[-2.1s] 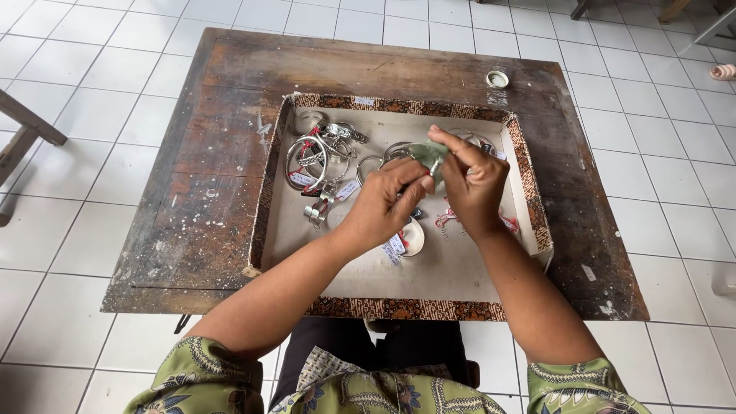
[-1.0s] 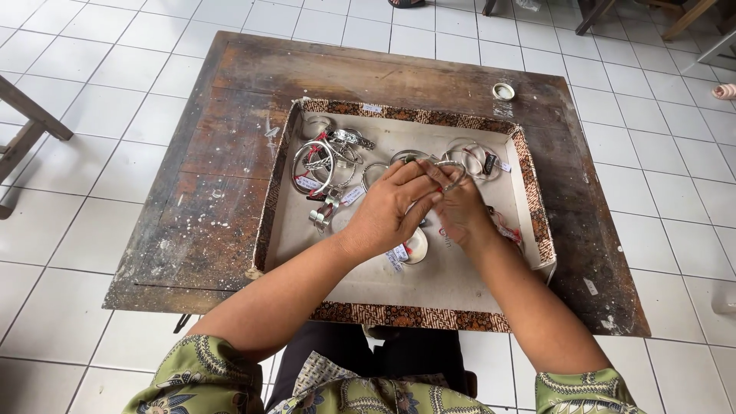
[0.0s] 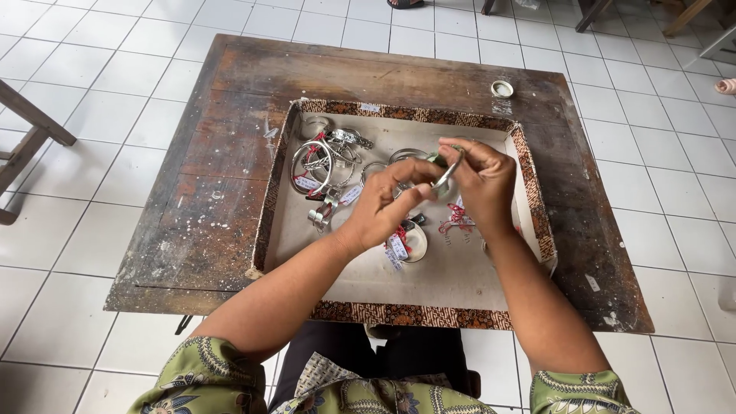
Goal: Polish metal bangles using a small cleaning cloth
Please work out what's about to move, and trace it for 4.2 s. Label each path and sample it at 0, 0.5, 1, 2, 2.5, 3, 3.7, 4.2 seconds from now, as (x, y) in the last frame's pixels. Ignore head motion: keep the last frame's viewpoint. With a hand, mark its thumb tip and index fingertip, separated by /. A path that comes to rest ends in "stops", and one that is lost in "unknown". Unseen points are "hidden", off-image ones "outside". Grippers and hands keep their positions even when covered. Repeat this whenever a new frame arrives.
silver bangle with red tag string: (446, 174) (427, 162) (444, 165) (439, 168) (434, 171) (441, 167) (431, 179) (442, 172)
small green polishing cloth: (440, 170) (436, 148) (429, 152) (431, 155) (423, 158) (431, 151) (429, 168) (422, 161)
left hand: (433, 186)/(443, 179) (423, 168)/(428, 175) (436, 184)/(439, 193) (434, 177)/(436, 191) (444, 193)/(445, 200) (430, 181)/(439, 193) (429, 179)/(433, 199) (440, 195)/(444, 198)
right hand: (442, 148)/(441, 143) (437, 158)/(438, 133) (438, 151)/(436, 159) (450, 150)/(450, 143) (436, 157)/(439, 150) (448, 147)/(447, 144) (425, 172)/(425, 156) (423, 152)/(427, 167)

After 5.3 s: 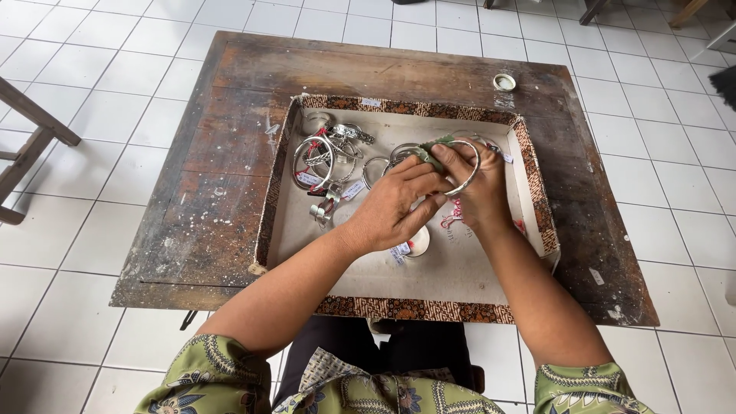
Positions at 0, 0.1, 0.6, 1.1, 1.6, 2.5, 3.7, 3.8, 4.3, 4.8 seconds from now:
silver bangle with red tag string: (455, 167) (452, 164) (435, 165) (417, 146) (435, 152) (450, 157) (454, 160) (451, 158) (436, 157) (430, 160)
small green polishing cloth: (431, 153) (432, 152) (429, 149) (422, 163) (441, 163) (428, 156) (430, 148) (429, 151) (443, 163) (439, 165)
left hand: (448, 200)/(449, 198) (451, 202)/(447, 194) (434, 175)/(436, 200) (386, 132)/(403, 128) (406, 141)/(415, 159) (442, 189)/(440, 183) (442, 184)/(443, 185) (438, 181)/(438, 184) (431, 166)/(437, 176) (423, 161)/(432, 181)
right hand: (437, 143)/(439, 148) (445, 139)/(444, 134) (442, 151)/(435, 139) (439, 155)/(440, 149) (449, 143)/(452, 144) (426, 149)/(431, 153) (423, 152)/(425, 152) (429, 147)/(433, 150) (451, 142)/(450, 136) (443, 150)/(439, 142)

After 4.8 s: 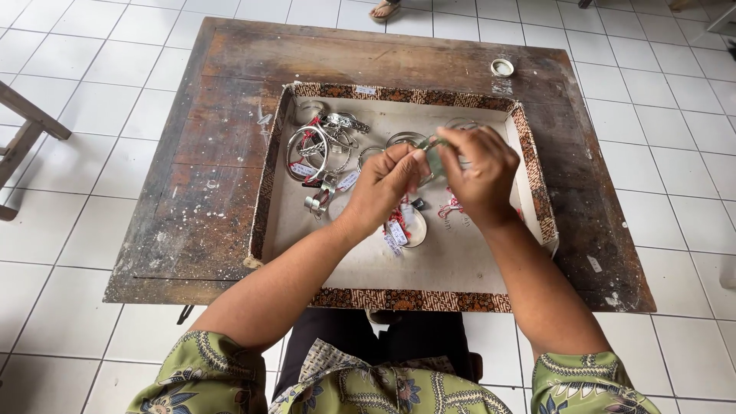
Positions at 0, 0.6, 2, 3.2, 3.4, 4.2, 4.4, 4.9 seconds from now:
silver bangle with red tag string: (427, 149) (429, 148) (430, 140) (443, 152) (424, 151) (446, 155) (453, 164) (450, 169)
small green polishing cloth: (436, 154) (435, 153) (439, 141) (439, 138) (425, 155) (461, 144) (460, 150) (453, 149)
left hand: (420, 150)/(429, 172) (422, 154)/(431, 175) (419, 149)/(429, 164) (436, 164)/(439, 178) (418, 148)/(423, 169) (429, 163)/(433, 176) (442, 178)/(444, 190) (448, 194)/(442, 164)
right hand: (440, 139)/(436, 131) (437, 135)/(438, 131) (455, 129)/(446, 118) (454, 132)/(445, 119) (430, 142)/(419, 133) (475, 122)/(446, 138) (468, 116)/(433, 151) (452, 121)/(424, 137)

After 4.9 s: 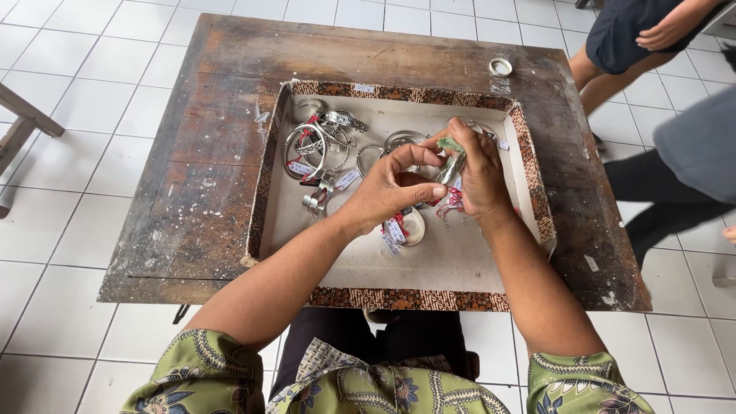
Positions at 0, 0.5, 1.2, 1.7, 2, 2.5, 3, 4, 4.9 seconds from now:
silver bangle with red tag string: (449, 168) (437, 176) (418, 167) (406, 161) (407, 163) (415, 163) (398, 139) (427, 162) (434, 148)
small green polishing cloth: (452, 148) (436, 156) (417, 151) (415, 149) (420, 157) (414, 148) (405, 152) (421, 146) (431, 132)
left hand: (447, 193)/(441, 163) (440, 199)/(432, 155) (432, 190)/(406, 131) (434, 196)/(404, 125) (435, 196)/(410, 124) (433, 192)/(412, 121) (417, 164)/(387, 97) (430, 175)/(431, 177) (423, 169)/(427, 179)
right hand: (451, 120)/(423, 137) (434, 132)/(419, 143) (424, 137)/(405, 132) (424, 158)/(410, 119) (418, 174)/(409, 130) (431, 146)/(410, 126) (412, 162)/(409, 162) (439, 145)/(420, 131) (432, 128)/(428, 126)

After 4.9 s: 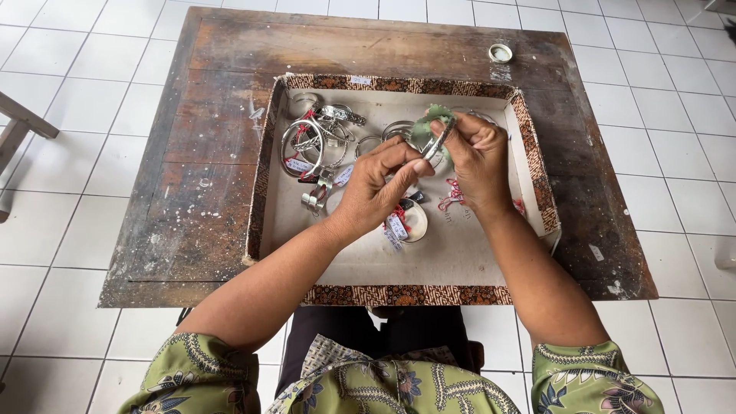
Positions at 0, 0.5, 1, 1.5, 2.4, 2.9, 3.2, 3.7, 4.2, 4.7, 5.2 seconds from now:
silver bangle with red tag string: (435, 141) (430, 140) (416, 150) (431, 145) (424, 142) (412, 135) (420, 143) (416, 147) (426, 146) (424, 148) (434, 142)
small green polishing cloth: (431, 124) (437, 118) (414, 141) (424, 125) (430, 123) (421, 130) (415, 138) (413, 135) (413, 127) (415, 129) (429, 129)
left hand: (424, 164)/(428, 174) (417, 156)/(424, 167) (406, 152)/(416, 165) (416, 159)/(420, 165) (418, 153)/(423, 167) (403, 145)/(415, 161) (412, 153)/(417, 168) (412, 156)/(417, 175) (421, 171)/(423, 177) (423, 162)/(424, 177) (423, 162)/(428, 175)
right hand: (432, 120)/(428, 118) (441, 119)/(435, 112) (424, 138)/(412, 127) (429, 121)/(424, 122) (427, 122)/(422, 111) (422, 128)/(415, 123) (412, 138)/(410, 138) (412, 144)/(406, 133) (411, 134)/(406, 137) (420, 127)/(415, 129) (429, 124)/(428, 134)

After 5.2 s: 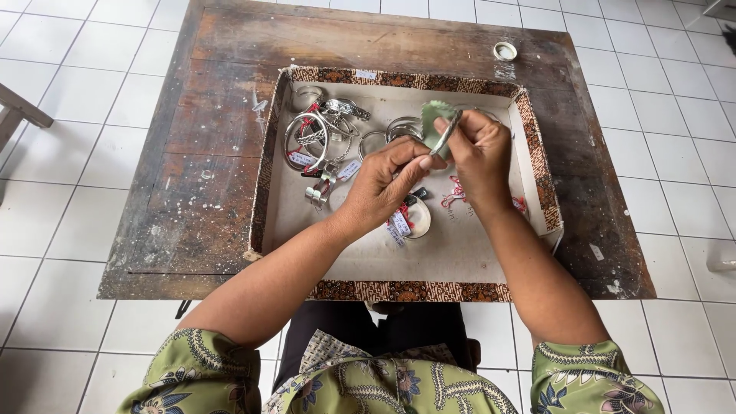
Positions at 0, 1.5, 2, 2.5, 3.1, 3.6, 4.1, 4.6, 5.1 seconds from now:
silver bangle with red tag string: (444, 136) (438, 143) (435, 135) (422, 140) (437, 145) (436, 133) (420, 137) (426, 136) (433, 128)
small green polishing cloth: (437, 123) (417, 128) (433, 122) (426, 130) (414, 128) (421, 123) (431, 127) (419, 128) (429, 123)
left hand: (432, 156)/(437, 169) (430, 163)/(428, 176) (426, 153)/(436, 162) (413, 145)/(423, 160) (431, 170)/(430, 175) (419, 154)/(428, 158) (410, 144)/(422, 157) (415, 147)/(421, 158) (416, 144)/(426, 159)
right hand: (437, 118)/(436, 128) (415, 128)/(415, 134) (432, 118)/(431, 127) (440, 127)/(432, 124) (409, 135)/(414, 140) (419, 130)/(421, 136) (436, 129)/(425, 120) (416, 129)/(415, 141) (429, 124)/(427, 127)

